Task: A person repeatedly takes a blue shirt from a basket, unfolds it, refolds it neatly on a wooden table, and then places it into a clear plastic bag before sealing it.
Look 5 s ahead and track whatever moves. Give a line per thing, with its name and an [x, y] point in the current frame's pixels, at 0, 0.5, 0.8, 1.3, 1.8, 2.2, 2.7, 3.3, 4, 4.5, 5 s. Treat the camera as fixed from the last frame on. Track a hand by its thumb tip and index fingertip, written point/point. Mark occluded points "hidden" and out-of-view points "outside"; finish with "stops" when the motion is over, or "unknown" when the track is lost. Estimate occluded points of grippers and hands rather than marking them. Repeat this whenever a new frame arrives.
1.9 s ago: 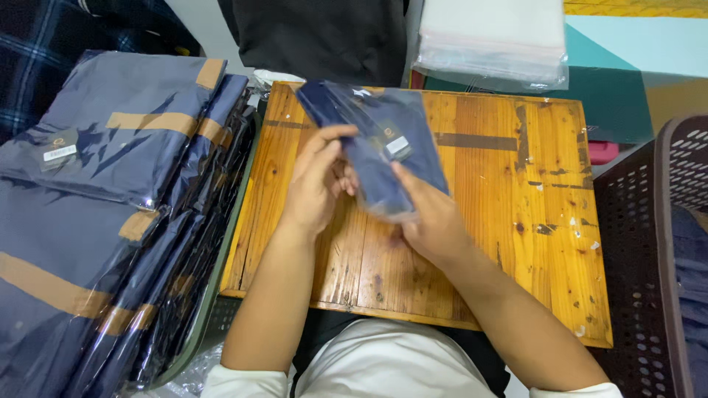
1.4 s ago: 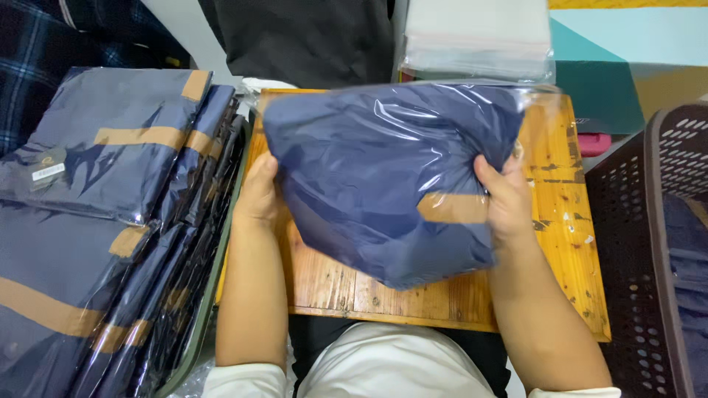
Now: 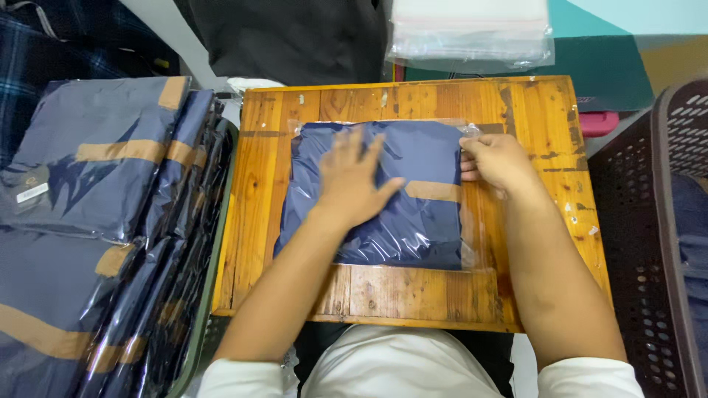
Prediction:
left hand: [401, 180]/[381, 137] [451, 137]/[452, 121] [451, 131]/[451, 124] [371, 119]/[368, 110] [309, 132]/[311, 123] [309, 130]/[309, 127] [305, 140]/[297, 132] [445, 119]/[438, 116] [458, 114]/[458, 116] [458, 125]/[445, 118] [461, 123]/[458, 119]
right hand: [463, 143]/[459, 144] [444, 143]/[443, 133] [450, 155]/[444, 140] [448, 135]/[447, 134] [446, 137]/[455, 131] [462, 146]/[451, 126] [453, 148]/[450, 127] [443, 147]/[455, 139] [437, 150]/[430, 132] [474, 145]/[478, 135] [480, 130]/[483, 122]

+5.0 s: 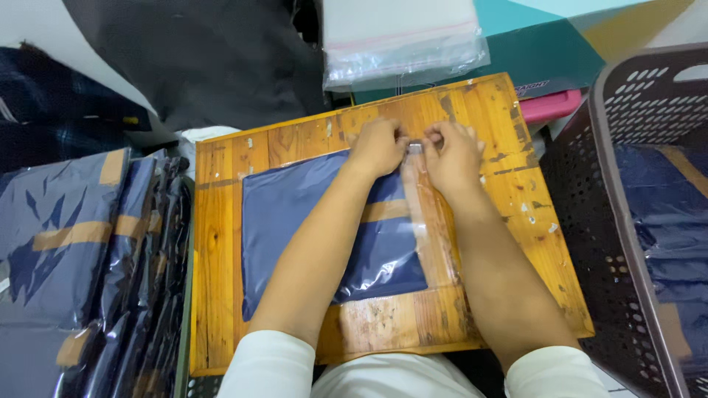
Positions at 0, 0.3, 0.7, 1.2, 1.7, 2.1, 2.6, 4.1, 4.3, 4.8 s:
thin clear adhesive backing strip: hidden hidden hidden hidden [423, 204] [425, 169] [625, 112] hidden hidden hidden
left hand: [406, 139]/[404, 135] [404, 137]/[408, 138] [400, 136]/[411, 138] [402, 135]/[407, 136] [395, 129]/[411, 124] [399, 130]/[412, 123] [421, 140]/[411, 120] [411, 215]/[398, 214] [412, 224]/[397, 217] [414, 211]/[407, 206]
right hand: [426, 142]/[427, 135] [419, 145]/[419, 141] [413, 141]/[414, 138] [411, 142]/[415, 139] [415, 142]/[419, 140] [437, 138]/[441, 138] outside/[688, 123] [438, 212]/[449, 192] [437, 212]/[446, 197] [441, 206]/[448, 193]

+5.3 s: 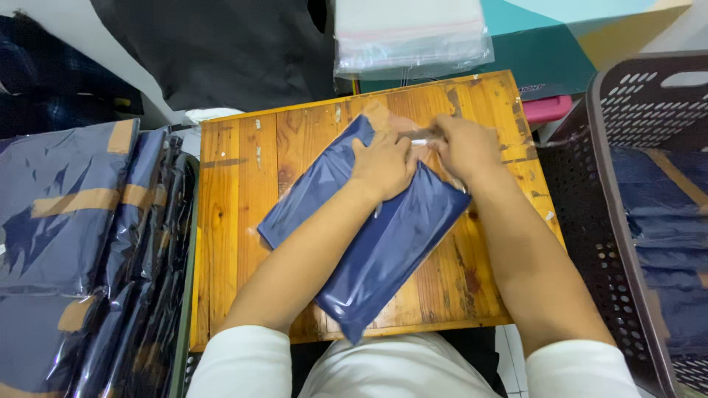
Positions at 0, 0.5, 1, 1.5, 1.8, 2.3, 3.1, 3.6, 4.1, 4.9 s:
folded blue shirt in clear plastic bag: [367, 219] [364, 235] [385, 250] [383, 249] [382, 246] [384, 244] stops
left hand: [416, 155]/[410, 148] [364, 144]/[356, 146] [287, 176]/[280, 179] [292, 174]/[289, 167] [305, 163]/[304, 156] [313, 168]/[311, 154] [312, 165]/[312, 156] [315, 159]/[321, 148] [332, 155]/[337, 150] [330, 160]/[329, 163]
right hand: [432, 142]/[434, 129] [416, 171]/[425, 147] [419, 146]/[426, 128] [427, 149]/[427, 141] [443, 149]/[441, 145] [429, 158]/[433, 139] [431, 154]/[429, 132] [402, 147]/[397, 121] [404, 152]/[400, 139] [411, 153]/[405, 140]

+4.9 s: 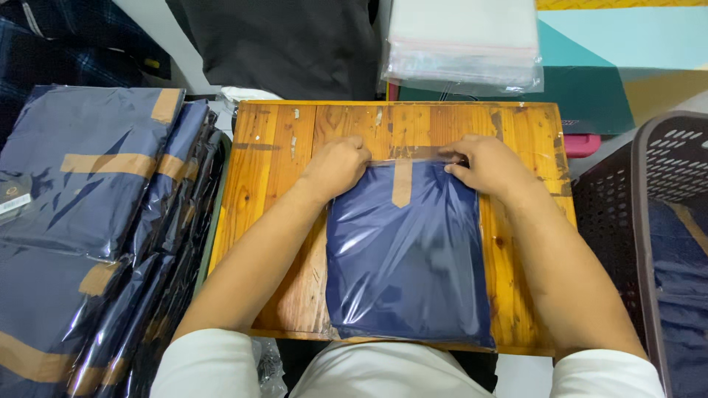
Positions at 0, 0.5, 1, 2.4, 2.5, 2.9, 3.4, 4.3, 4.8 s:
folded blue shirt in clear plastic bag: [406, 249] [407, 247] [405, 251] [406, 262] [408, 263] [407, 263] [405, 273] stops
left hand: [365, 161]/[364, 164] [347, 166]/[359, 157] [338, 167]/[343, 171] [328, 199]/[340, 188] [332, 193]/[339, 188] [410, 184]/[417, 157] [407, 228]/[415, 204] [404, 213]/[402, 181] [405, 215]/[402, 185]
right hand: [448, 168]/[444, 154] [451, 167]/[452, 164] [468, 171]/[460, 167] [481, 211]/[467, 191] [484, 210]/[472, 193] [439, 188]/[438, 154] [410, 232]/[416, 187] [410, 213]/[420, 186] [412, 214]/[418, 190]

